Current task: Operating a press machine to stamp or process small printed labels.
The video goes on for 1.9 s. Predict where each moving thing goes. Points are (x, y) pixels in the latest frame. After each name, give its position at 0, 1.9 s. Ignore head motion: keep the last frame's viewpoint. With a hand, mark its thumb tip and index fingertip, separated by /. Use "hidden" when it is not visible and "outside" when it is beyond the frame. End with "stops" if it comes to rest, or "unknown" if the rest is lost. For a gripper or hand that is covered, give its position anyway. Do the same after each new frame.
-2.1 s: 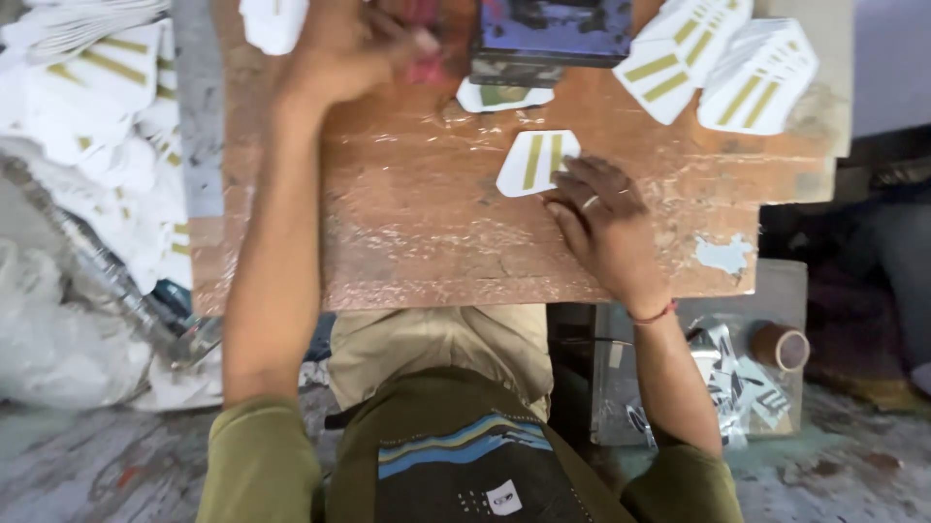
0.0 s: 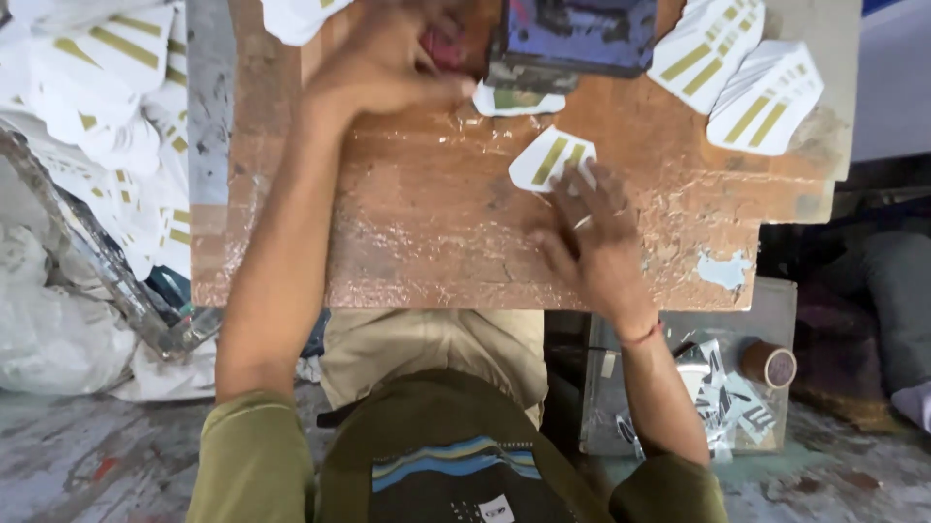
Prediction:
white label with gold stripes: (553, 160) (513, 103)
left hand: (464, 78)/(450, 34) (466, 98)/(445, 16)

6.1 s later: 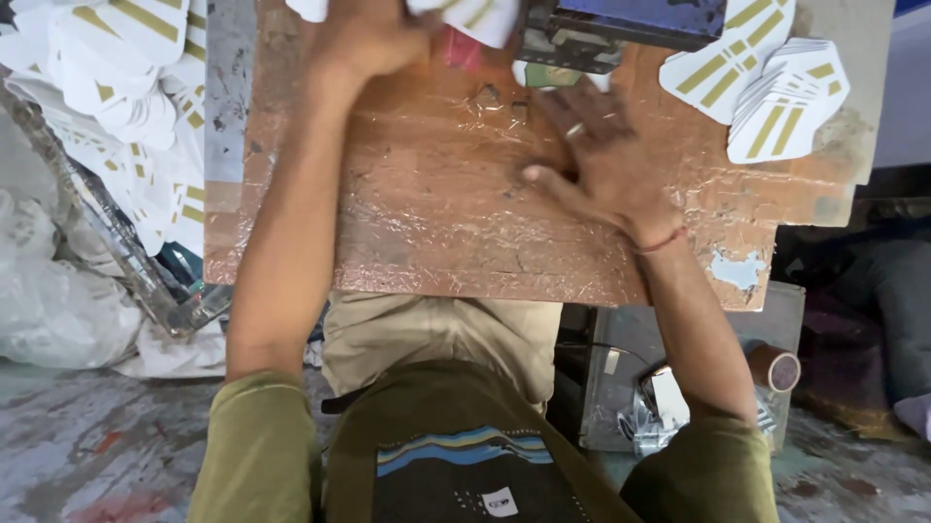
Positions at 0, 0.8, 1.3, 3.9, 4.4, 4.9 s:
white label with gold stripes: (560, 74) (531, 89) (531, 89) hidden hidden hidden
white label with gold stripes: (704, 81) (695, 72) (565, 160) outside hidden hidden
white label with gold stripes: hidden hidden (698, 86) (529, 78) (527, 88) (527, 88)
white label with gold stripes: hidden hidden hidden (695, 78) (695, 72) (569, 152)
left hand: (444, 32)/outside outside (456, 21)/(446, 6) outside unknown
right hand: (526, 175)/(539, 99) (686, 109)/(696, 87) (558, 211)/(561, 184) (498, 177)/(511, 112) (685, 128)/(685, 95) (566, 200)/(573, 169)

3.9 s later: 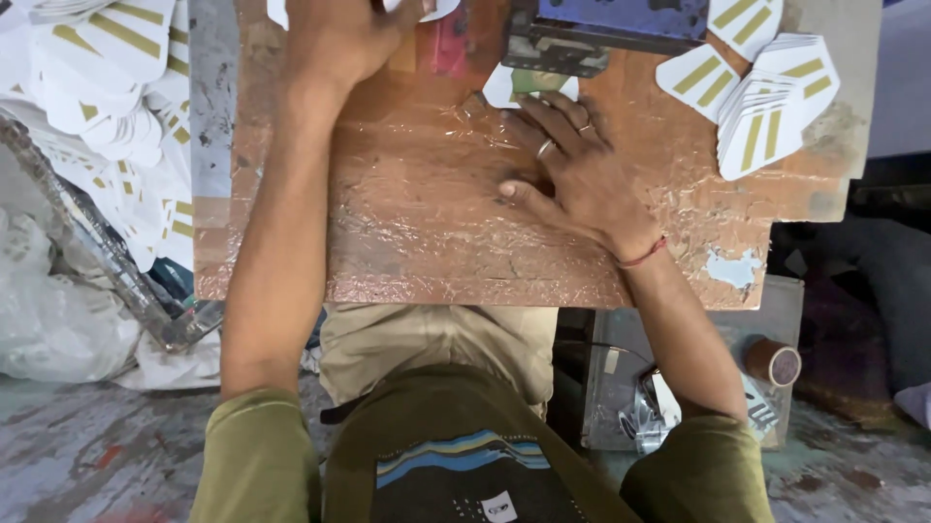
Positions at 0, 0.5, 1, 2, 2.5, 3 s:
white label with gold stripes: (700, 80) (700, 72) (573, 157) (521, 83) (530, 97) (530, 97)
stack of striped white labels: (761, 122) (761, 122) (761, 122) (761, 122) (749, 137) (712, 133)
right hand: (501, 185)/(513, 119) (692, 129)/(691, 96) (571, 206)/(577, 175) (489, 193)/(502, 119) (752, 170)/(756, 131) (663, 188)/(666, 174)

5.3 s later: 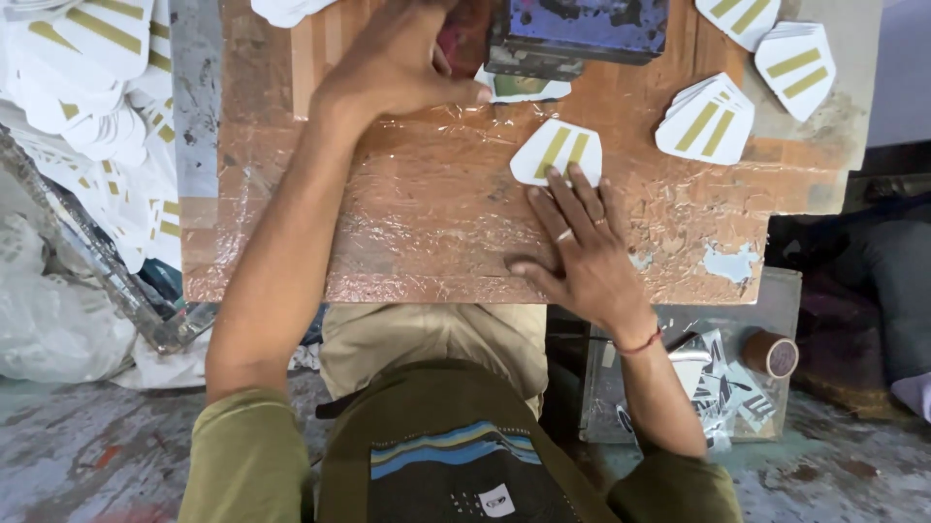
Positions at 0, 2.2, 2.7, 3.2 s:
white label with gold stripes: (557, 154) (473, 11) hidden hidden
white label with gold stripes: hidden (563, 65) (524, 79) (524, 79)
left hand: (478, 96)/outside (443, 16)/outside unknown
right hand: (513, 267)/(534, 192) (531, 162)/(551, 87) (546, 191)/(551, 136) (677, 148)/(679, 130)

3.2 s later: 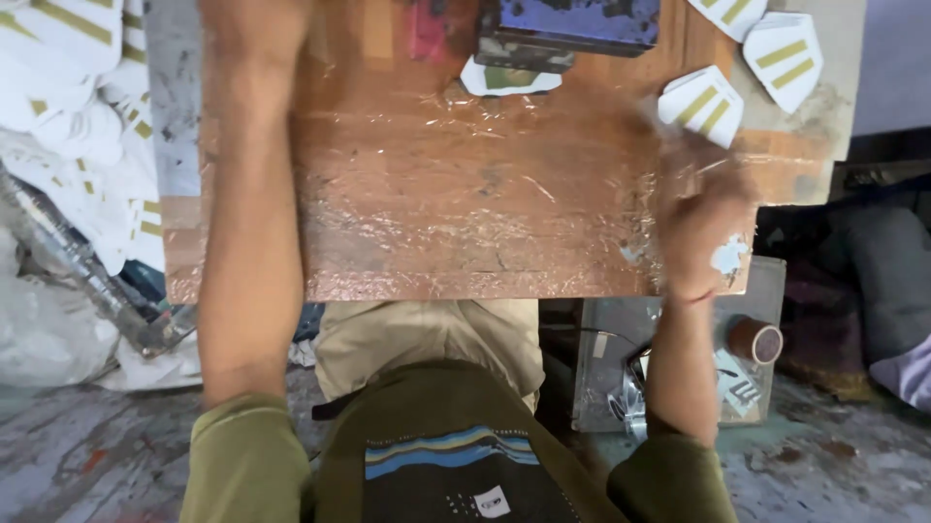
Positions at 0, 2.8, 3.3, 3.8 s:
white label with gold stripes: hidden (692, 108) (685, 104) (522, 149)
right hand: (663, 142)/(666, 124) (476, 175)/(488, 101) (674, 140)/(694, 111) (512, 220)/(528, 175)

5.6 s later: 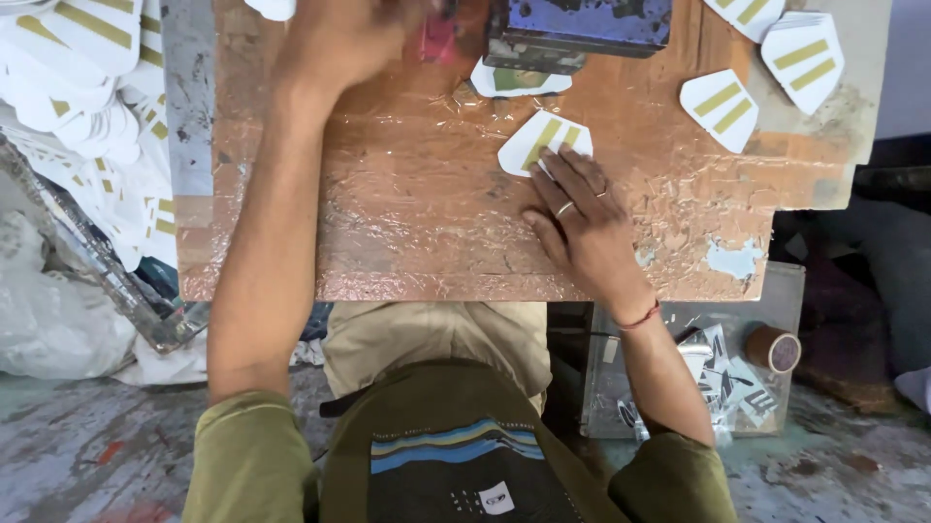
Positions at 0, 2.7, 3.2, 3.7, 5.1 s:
white label with gold stripes: (719, 109) (517, 61) (520, 75) (520, 75) hidden
white label with gold stripes: hidden hidden hidden (635, 132) (521, 69)
stack of striped white labels: (803, 61) (803, 61) (796, 47) (731, 107) (731, 107)
right hand: (526, 217)/(536, 171) (473, 180)/(484, 106) (773, 71)/(817, 11) (673, 165)/(659, 164) (493, 172)/(498, 107)

